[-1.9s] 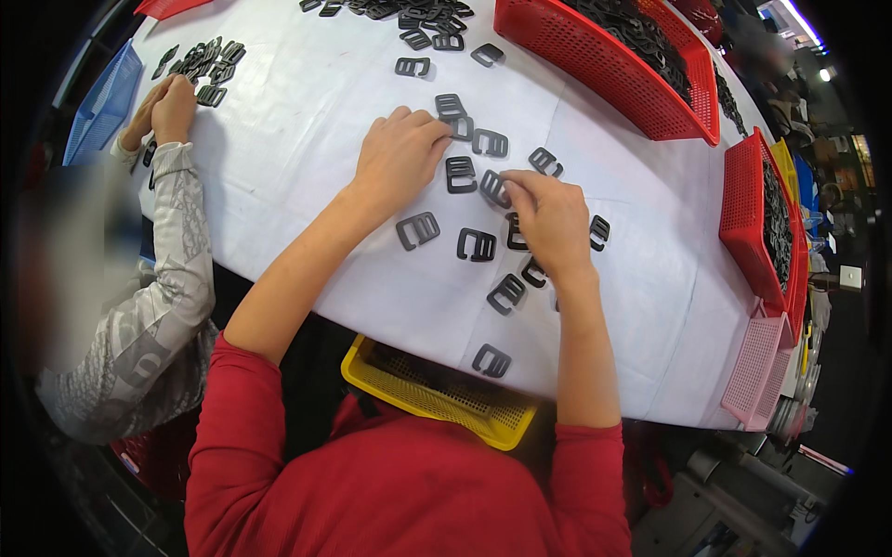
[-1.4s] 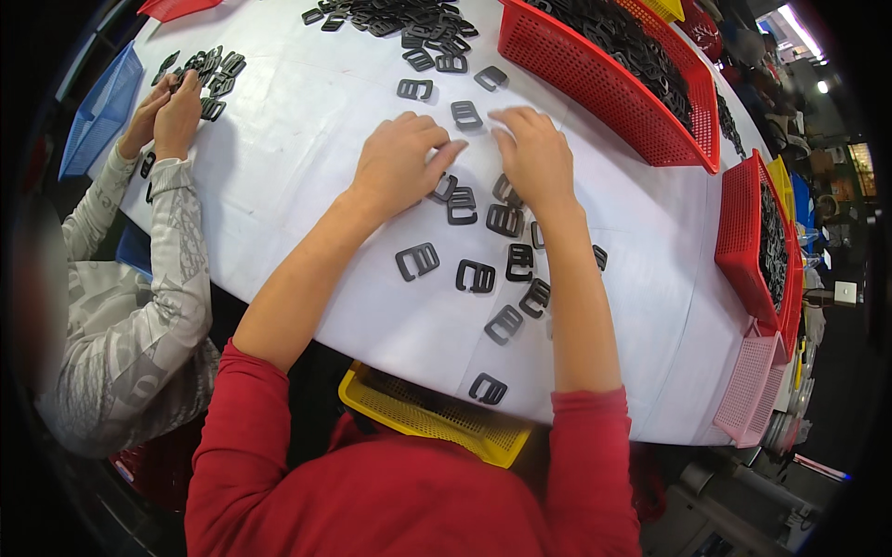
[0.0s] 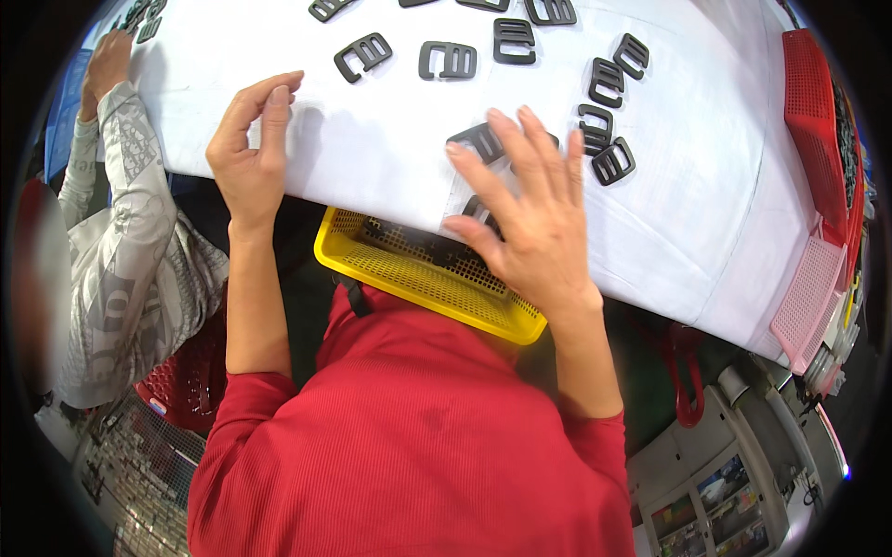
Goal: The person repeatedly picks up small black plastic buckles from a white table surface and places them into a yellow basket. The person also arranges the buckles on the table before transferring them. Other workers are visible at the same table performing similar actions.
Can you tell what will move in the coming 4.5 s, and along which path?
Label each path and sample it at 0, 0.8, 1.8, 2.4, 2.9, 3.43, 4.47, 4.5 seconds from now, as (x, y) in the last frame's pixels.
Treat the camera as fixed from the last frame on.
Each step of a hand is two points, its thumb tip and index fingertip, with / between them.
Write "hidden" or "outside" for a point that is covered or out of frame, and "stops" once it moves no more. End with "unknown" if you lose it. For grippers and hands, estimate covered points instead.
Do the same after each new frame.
black plastic buckle: (362, 57) (362, 57) (362, 57) (362, 57) (362, 57) (368, 66) (382, 78) (382, 78)
black plastic buckle: (514, 40) (514, 40) (514, 40) (518, 61) (506, 120) hidden hidden hidden
black plastic buckle: (477, 143) (508, 231) (508, 231) (508, 231) (508, 231) hidden hidden hidden
black plastic buckle: (613, 162) (612, 159) (557, 219) (557, 219) (557, 219) hidden hidden hidden
black plastic buckle: (595, 130) (592, 133) (511, 178) (511, 178) (511, 178) hidden hidden hidden
black plastic buckle: (551, 8) (551, 8) (548, 9) (569, 20) (551, 16) hidden hidden hidden
left hand: (282, 93)/(293, 77) (287, 102)/(300, 89) (386, 90)/(407, 63) (490, 93)/(523, 54) (450, 137)/(480, 93) (379, 64)/(400, 36) (396, 14)/outside (388, 12)/outside
right hand: (456, 216)/(457, 153) (571, 176)/(593, 137) (575, 52)/(578, 25) (571, 77)/(581, 35) (520, 91)/(534, 27) (435, 292)/(432, 243) (581, 135)/(584, 102) (587, 135)/(593, 103)

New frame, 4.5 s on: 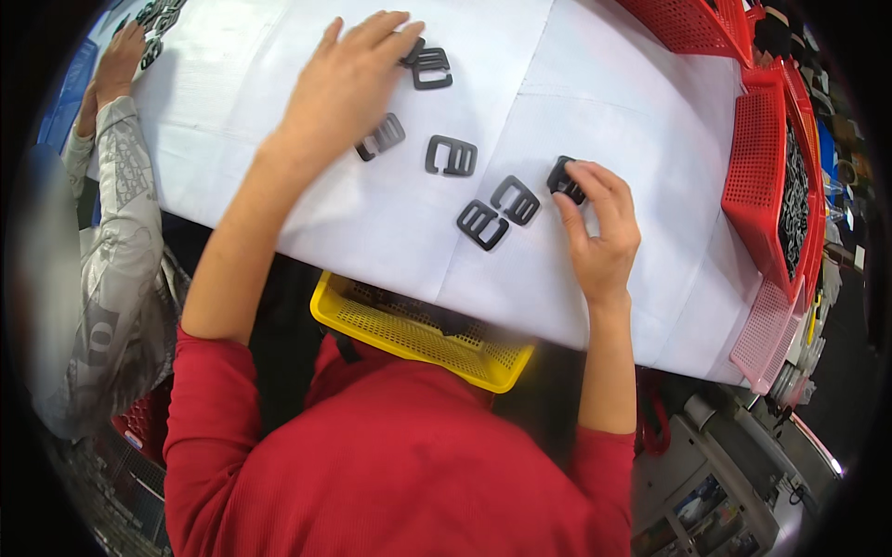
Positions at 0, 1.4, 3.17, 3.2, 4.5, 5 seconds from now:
black plastic buckle: hidden hidden hidden hidden (460, 188) (449, 212)
left hand: (393, 68)/(425, 31) (348, 38)/(368, 16) outside outside (420, 191)/(468, 169) (507, 142)/(543, 115)
right hand: (561, 198)/(570, 170) (500, 146)/(502, 109) (482, 290)/(486, 264) (480, 287)/(487, 260) (531, 242)/(538, 223) (635, 207)/(654, 197)

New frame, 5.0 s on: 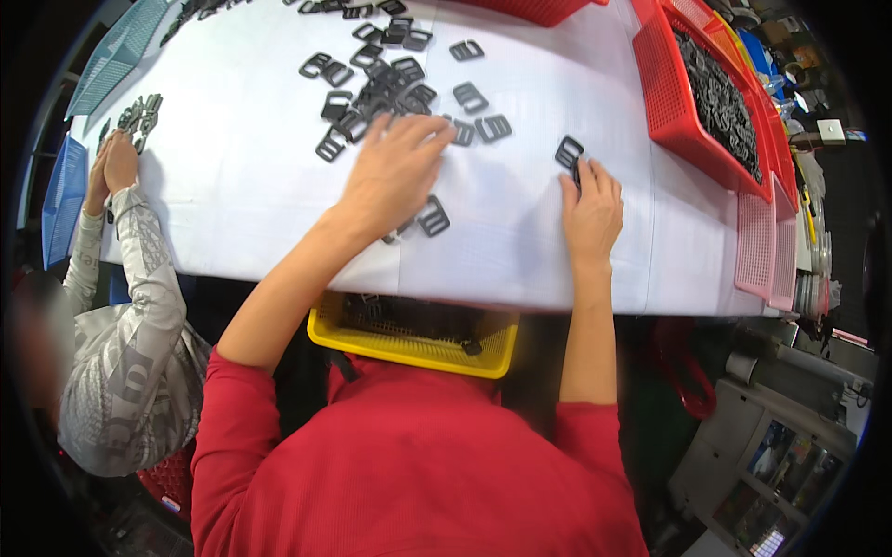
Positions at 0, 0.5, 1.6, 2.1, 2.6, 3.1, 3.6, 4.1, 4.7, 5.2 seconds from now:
black plastic buckle: (580, 173) (498, 242) (498, 242) (498, 242) (498, 242) (498, 242) (498, 242) (498, 242) (498, 242) hidden
black plastic buckle: (569, 152) (572, 152) (532, 196) stops
black plastic buckle: (459, 132) hidden (460, 190) (460, 190) (460, 190) (460, 190) (460, 190) (460, 190) (460, 190) (448, 199)
black plastic buckle: (470, 97) (470, 97) (480, 107) (491, 135) stops
black plastic buckle: hidden hidden hidden (416, 105) (437, 108) (486, 122) (491, 117) (491, 117) (471, 114) (456, 117)
left hand: (430, 166)/(449, 135) (459, 176)/(460, 160) (352, 147)/(359, 127) (354, 161)/(350, 137) (423, 131)/(420, 99) (435, 128)/(429, 121) (421, 110)/(409, 108) (396, 82)/(388, 82) (405, 81)/(396, 79) (400, 75)/(392, 76)
right hand: (566, 181)/(580, 165) (542, 178)/(553, 157) (495, 120)/(492, 107) (419, 109)/(417, 92) (446, 123)/(436, 98) (491, 109)/(491, 108) (497, 79)/(484, 61) (499, 78)/(490, 62) (499, 135)/(492, 110) (433, 250)/(429, 212)

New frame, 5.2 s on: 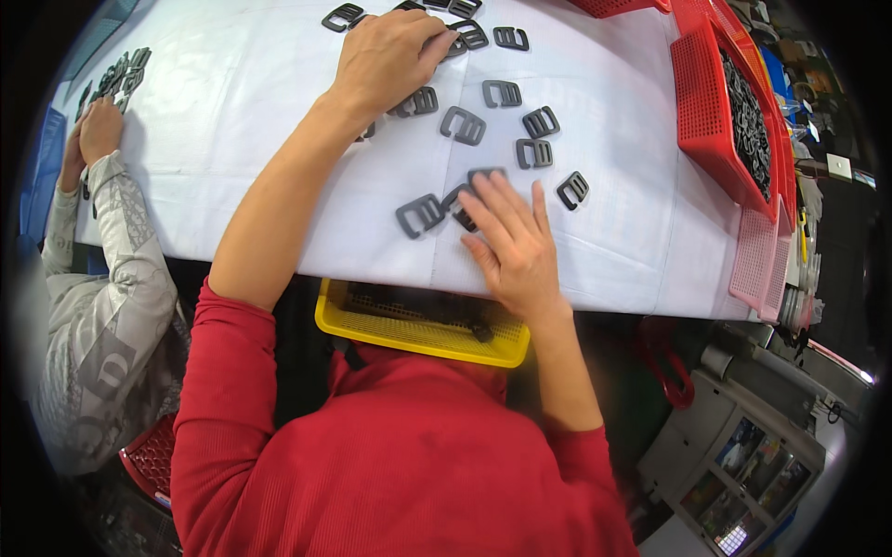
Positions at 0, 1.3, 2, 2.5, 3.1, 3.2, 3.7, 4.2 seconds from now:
left hand: (447, 39)/(435, 39) (482, 180)/(501, 134) (354, 113)/(368, 76) (473, 172)/(491, 130) (415, 187)/(435, 166) (432, 187)/(449, 165) (444, 163)/(458, 144) (401, 162)/(410, 136)
right hand: (464, 232)/(465, 192) (480, 195)/(511, 145) (439, 255)/(429, 219) (460, 296)/(457, 284) (519, 203)/(522, 181) (494, 187)/(498, 161) (460, 230)/(463, 200) (449, 148)/(456, 127)

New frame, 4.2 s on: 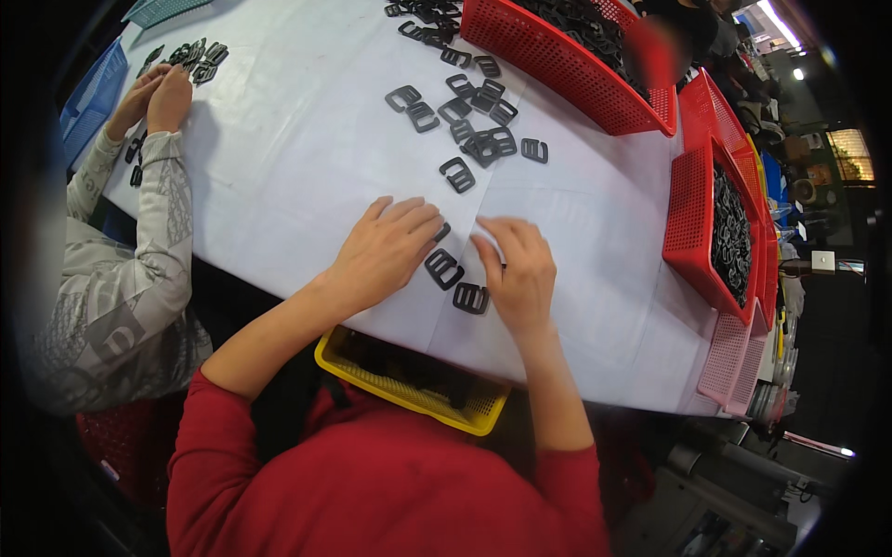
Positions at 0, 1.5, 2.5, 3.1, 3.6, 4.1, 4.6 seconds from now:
black plastic buckle: (534, 149) (541, 186) hidden hidden hidden hidden hidden
black plastic buckle: hidden hidden hidden (420, 133) (420, 133) (420, 133) (388, 157)
left hand: (426, 241)/(440, 221) (426, 186)/(442, 162) (466, 134)/(481, 107) (485, 169)/(492, 150) (473, 155)/(488, 142) (394, 75)/(393, 73) (422, 105)/(417, 93)
right hand: (470, 240)/(480, 223) (526, 215)/(535, 198) (486, 126)/(489, 101) (558, 163)/(554, 149) (526, 122)/(540, 100) (494, 138)/(498, 124) (400, 168)/(406, 144)

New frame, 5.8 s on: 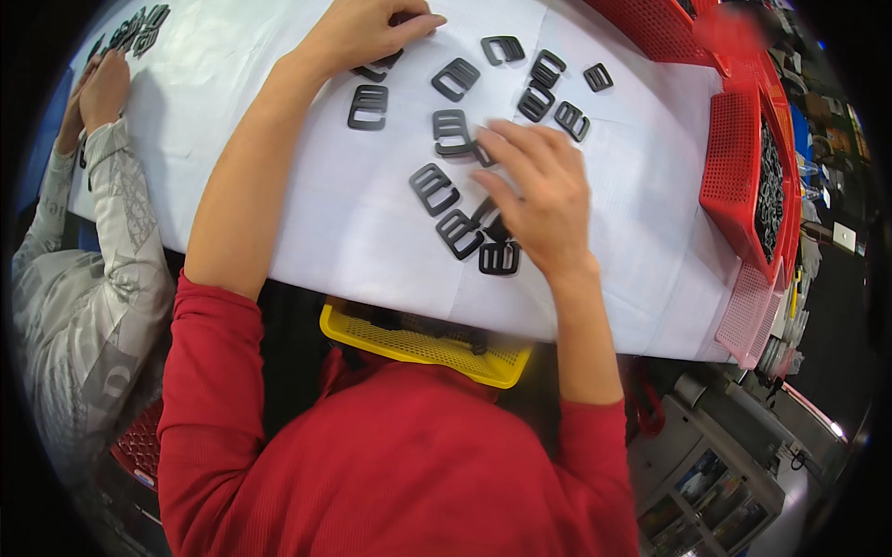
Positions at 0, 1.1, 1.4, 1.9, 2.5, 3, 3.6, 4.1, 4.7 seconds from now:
black plastic buckle: (459, 233) (459, 233) (459, 233) (459, 233) (459, 233) (459, 233) (459, 233) (459, 233) (455, 323)
black plastic buckle: (544, 234) (544, 234) (544, 234) (532, 254) (522, 262) hidden hidden hidden hidden
black plastic buckle: (565, 234) (565, 234) (566, 230) (555, 258) hidden hidden hidden hidden hidden
black plastic buckle: hidden (532, 199) (534, 192) (534, 192) (532, 219) hidden hidden hidden hidden
black plastic buckle: (485, 150) (503, 155) (503, 155) (503, 155) (503, 155) (503, 155) (503, 155) (482, 216) hidden
black plastic buckle: (545, 159) (545, 159) (545, 159) (545, 159) (545, 159) (545, 159) (541, 158) (517, 200) (519, 303)
left hand: (428, 25)/(416, 26) (420, 4)/(413, 16) (419, 16)/(415, 20) (237, 149)/(245, 127) (276, 192)/(286, 178) (280, 200)/(292, 183) (306, 210)/(316, 197) (313, 218)/(326, 204) (319, 178)/(329, 147)
right hand: (479, 170)/(482, 145) (530, 228)/(532, 213) (555, 233)/(569, 195) (538, 255)/(542, 227) (483, 258)/(496, 224) (466, 380)/(467, 367) (545, 182)/(529, 155) (485, 247)/(478, 225) (464, 352)/(463, 332)

